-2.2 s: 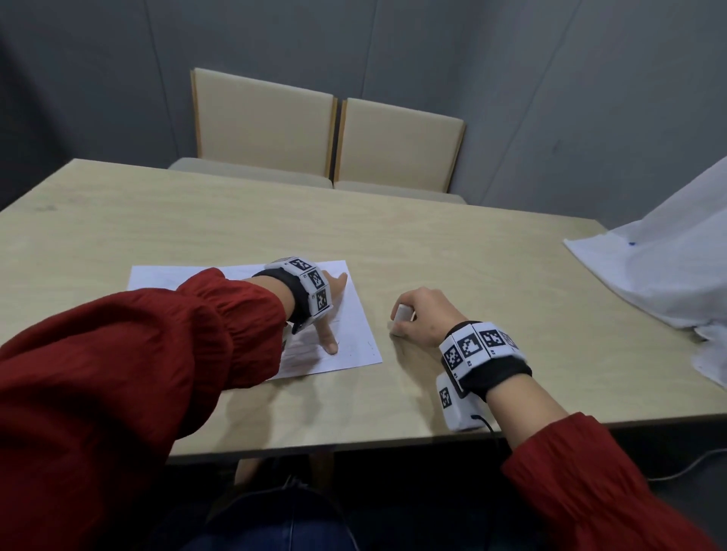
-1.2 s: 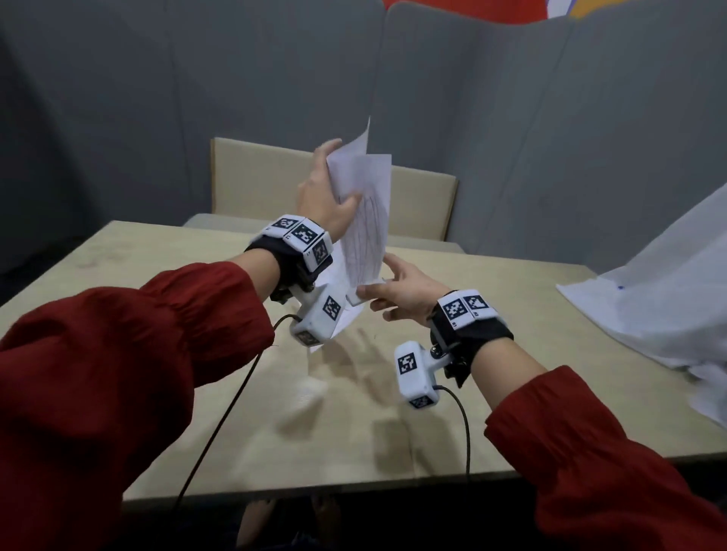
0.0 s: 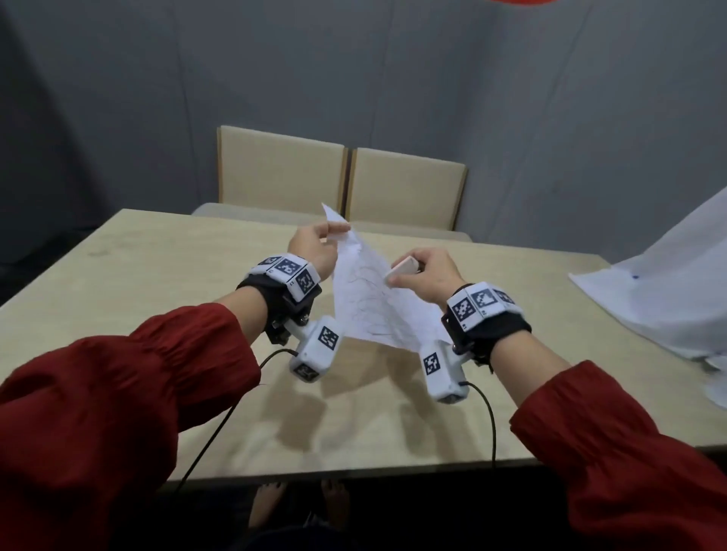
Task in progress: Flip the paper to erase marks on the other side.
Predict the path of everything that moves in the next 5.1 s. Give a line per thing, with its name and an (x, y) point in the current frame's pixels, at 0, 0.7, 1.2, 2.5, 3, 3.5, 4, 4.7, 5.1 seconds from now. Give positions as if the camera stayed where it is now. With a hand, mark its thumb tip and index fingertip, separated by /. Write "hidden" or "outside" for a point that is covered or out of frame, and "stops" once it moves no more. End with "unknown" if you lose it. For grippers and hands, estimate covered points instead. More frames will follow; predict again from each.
white paper sheet with pencil scribbles: (378, 298) (398, 344) stops
white eraser: (402, 269) (350, 324) (347, 327) (331, 343) (335, 336) (335, 331) (340, 326) (341, 334) (345, 347)
left hand: (328, 243)/(350, 228) (330, 345)/(325, 307) (329, 378)/(344, 310) (330, 377)/(340, 310) (330, 378)/(343, 311) (330, 378)/(352, 314) (330, 379)/(340, 308) (330, 382)/(338, 307) (328, 377)/(334, 304)
right hand: (386, 285)/(393, 272) (356, 317)/(359, 321) (340, 329)/(343, 332) (322, 346)/(329, 349) (325, 341)/(324, 346) (327, 334)/(322, 338) (331, 333)/(326, 333) (334, 334)/(338, 338) (336, 347)/(345, 352)

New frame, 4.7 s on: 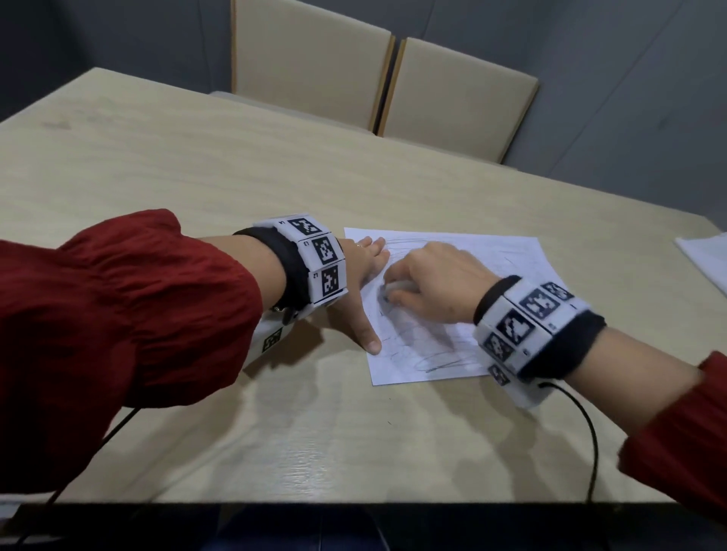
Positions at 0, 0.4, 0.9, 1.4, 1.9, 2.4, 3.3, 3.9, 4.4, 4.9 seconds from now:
white paper sheet with pencil scribbles: (457, 303) (457, 303) (451, 282) (434, 248) (440, 254) stops
white eraser: (398, 289) (401, 306) (426, 292) (432, 266) (418, 275) (430, 302) (420, 277) (443, 319) (458, 336) (456, 339)
left hand: (377, 354)/(390, 246) (374, 345)/(386, 242) (371, 354)/(396, 262) (395, 275)/(385, 262) (398, 290)/(391, 273) (402, 284)/(393, 263) (401, 284)/(392, 264) (399, 285)/(399, 250) (397, 286)/(402, 247) (394, 290)/(404, 244)
right hand: (388, 286)/(391, 293) (389, 305)/(400, 314) (416, 297)/(412, 294) (425, 281)/(429, 276) (423, 284)/(410, 284) (427, 314)/(416, 315) (407, 285)/(405, 277) (430, 322)/(424, 316) (446, 336)/(439, 333) (445, 342)/(439, 334)

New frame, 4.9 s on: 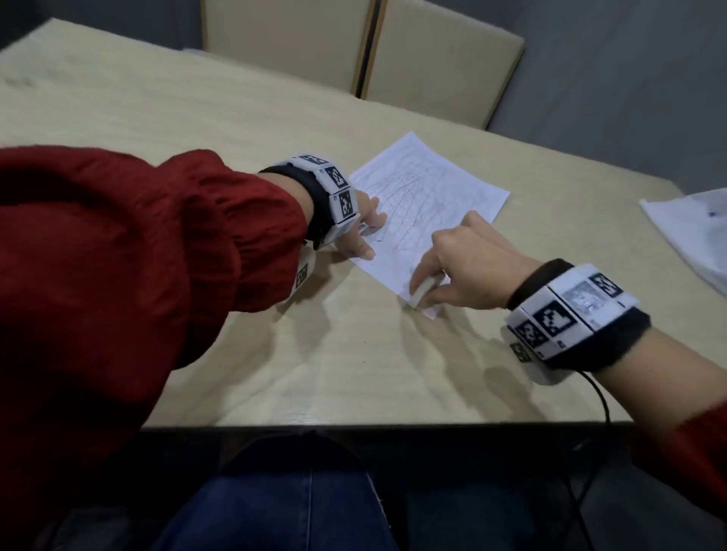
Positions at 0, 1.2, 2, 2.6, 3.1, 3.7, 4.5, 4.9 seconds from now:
white paper sheet with pencil scribbles: (412, 216) (412, 216) (412, 216) (400, 214) (370, 193) (362, 192) stops
white eraser: (425, 290) (412, 258) (415, 250) (456, 261) (448, 200) (433, 220) (443, 243) (447, 258)
left hand: (370, 249)/(381, 206) (370, 254)/(383, 210) (369, 255)/(383, 211) (369, 256)/(373, 212) (388, 242)/(379, 212) (412, 269)/(420, 207) (413, 269)/(420, 204) (413, 277)/(421, 206)
right hand: (415, 293)/(409, 286) (402, 263)/(399, 258) (405, 257)/(403, 248) (450, 275)/(450, 268) (437, 212)/(438, 204) (441, 226)/(428, 225) (434, 246)/(431, 240) (436, 264)/(430, 259)

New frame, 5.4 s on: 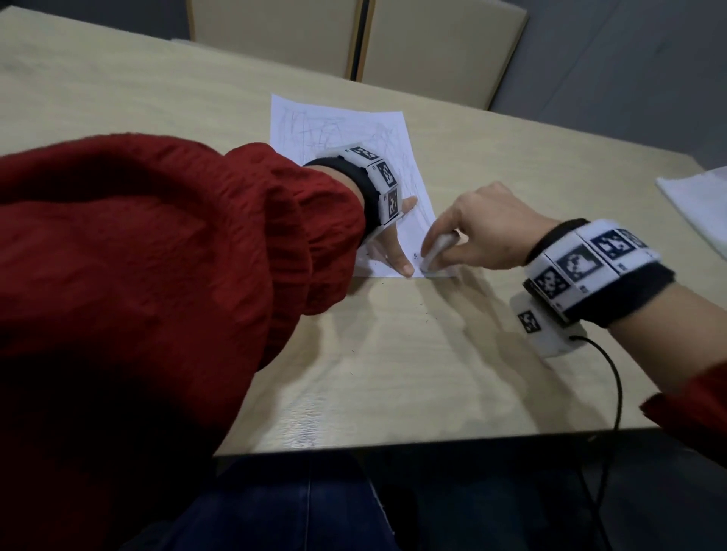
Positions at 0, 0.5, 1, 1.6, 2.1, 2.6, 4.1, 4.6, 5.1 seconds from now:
white eraser: (438, 250) (419, 222) (421, 217) (442, 252) (458, 249) (452, 250) (451, 259) (449, 267) (458, 255)
left hand: (413, 279)/(407, 196) (414, 282)/(401, 214) (412, 281)/(411, 203) (403, 276)/(414, 194) (405, 275)/(415, 192) (405, 276)/(415, 193) (405, 279)/(415, 196) (402, 280)/(414, 197) (369, 229)/(379, 172)
right hand: (427, 250)/(416, 248) (409, 228)/(402, 219) (404, 229)/(400, 213) (432, 261)/(422, 250) (449, 253)/(440, 245) (439, 255)/(438, 249) (438, 268)/(434, 260) (435, 274)/(427, 267) (450, 265)/(443, 259)

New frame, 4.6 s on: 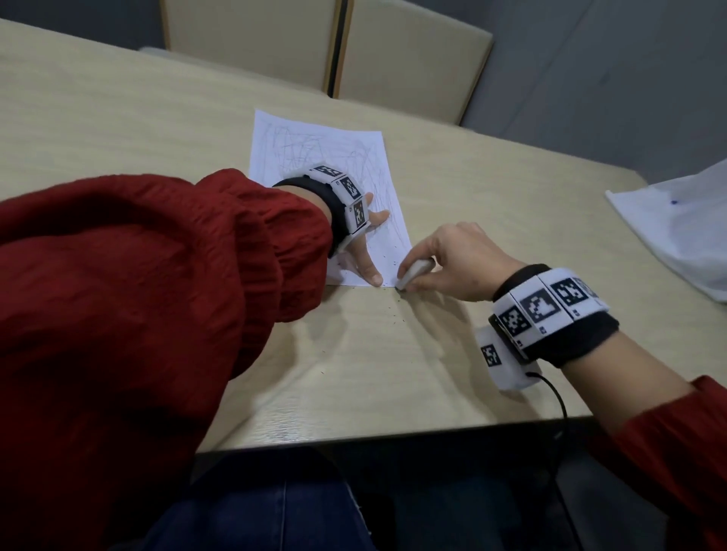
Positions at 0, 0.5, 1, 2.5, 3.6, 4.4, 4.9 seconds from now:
white paper sheet with pencil scribbles: (325, 197) (325, 197) (308, 234) (301, 229) stops
white eraser: (415, 273) (423, 261) (404, 255) (383, 289) (384, 303) (401, 288) (377, 289)
left hand: (373, 286)/(385, 207) (341, 238)/(351, 184) (296, 280)/(295, 246) (361, 342)/(374, 265) (359, 342)/(370, 261) (363, 342)/(372, 258) (360, 341)/(369, 269)
right hand: (402, 280)/(394, 273) (417, 271)/(410, 266) (402, 263)/(394, 255) (392, 295)/(386, 296) (388, 309)/(388, 312) (392, 301)/(399, 295) (378, 291)/(380, 297)

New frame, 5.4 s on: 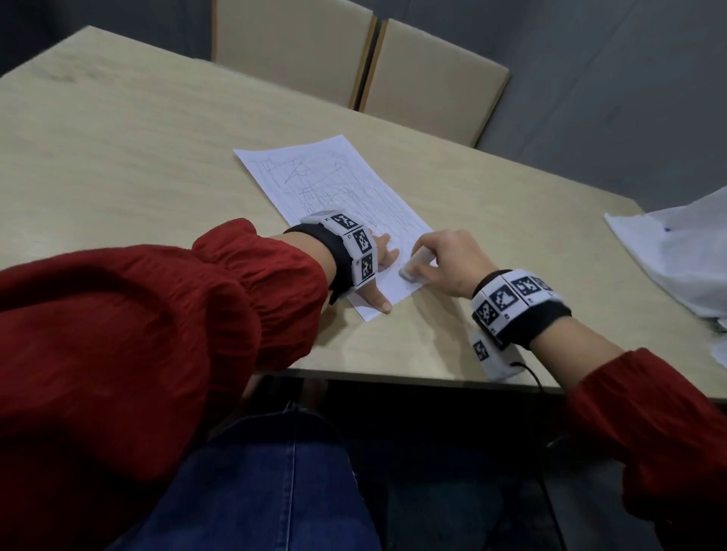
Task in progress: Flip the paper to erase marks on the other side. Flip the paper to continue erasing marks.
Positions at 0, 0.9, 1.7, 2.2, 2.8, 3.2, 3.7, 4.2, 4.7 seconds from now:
white paper sheet with pencil scribbles: (340, 216) (340, 216) (340, 216) (339, 219) (342, 144) (343, 111) (298, 142) (252, 235) (253, 234)
white eraser: (417, 262) (447, 248) (442, 238) (435, 228) (491, 120) (489, 142) (427, 198) (370, 219) (357, 206)
left hand: (386, 310)/(396, 248) (388, 312)/(396, 246) (389, 286)/(385, 253) (387, 224)/(393, 189) (382, 68)/(373, 68) (400, 14)/(374, 36) (360, 49)/(361, 41) (321, 218)/(321, 201) (318, 244)/(336, 206)
right hand: (407, 269)/(415, 267) (443, 254)/(445, 252) (432, 250)/(439, 247) (436, 231)/(435, 224) (469, 116)/(492, 111) (470, 135)/(480, 123) (411, 191)/(410, 199) (359, 214)/(361, 219) (355, 216)/(345, 209)

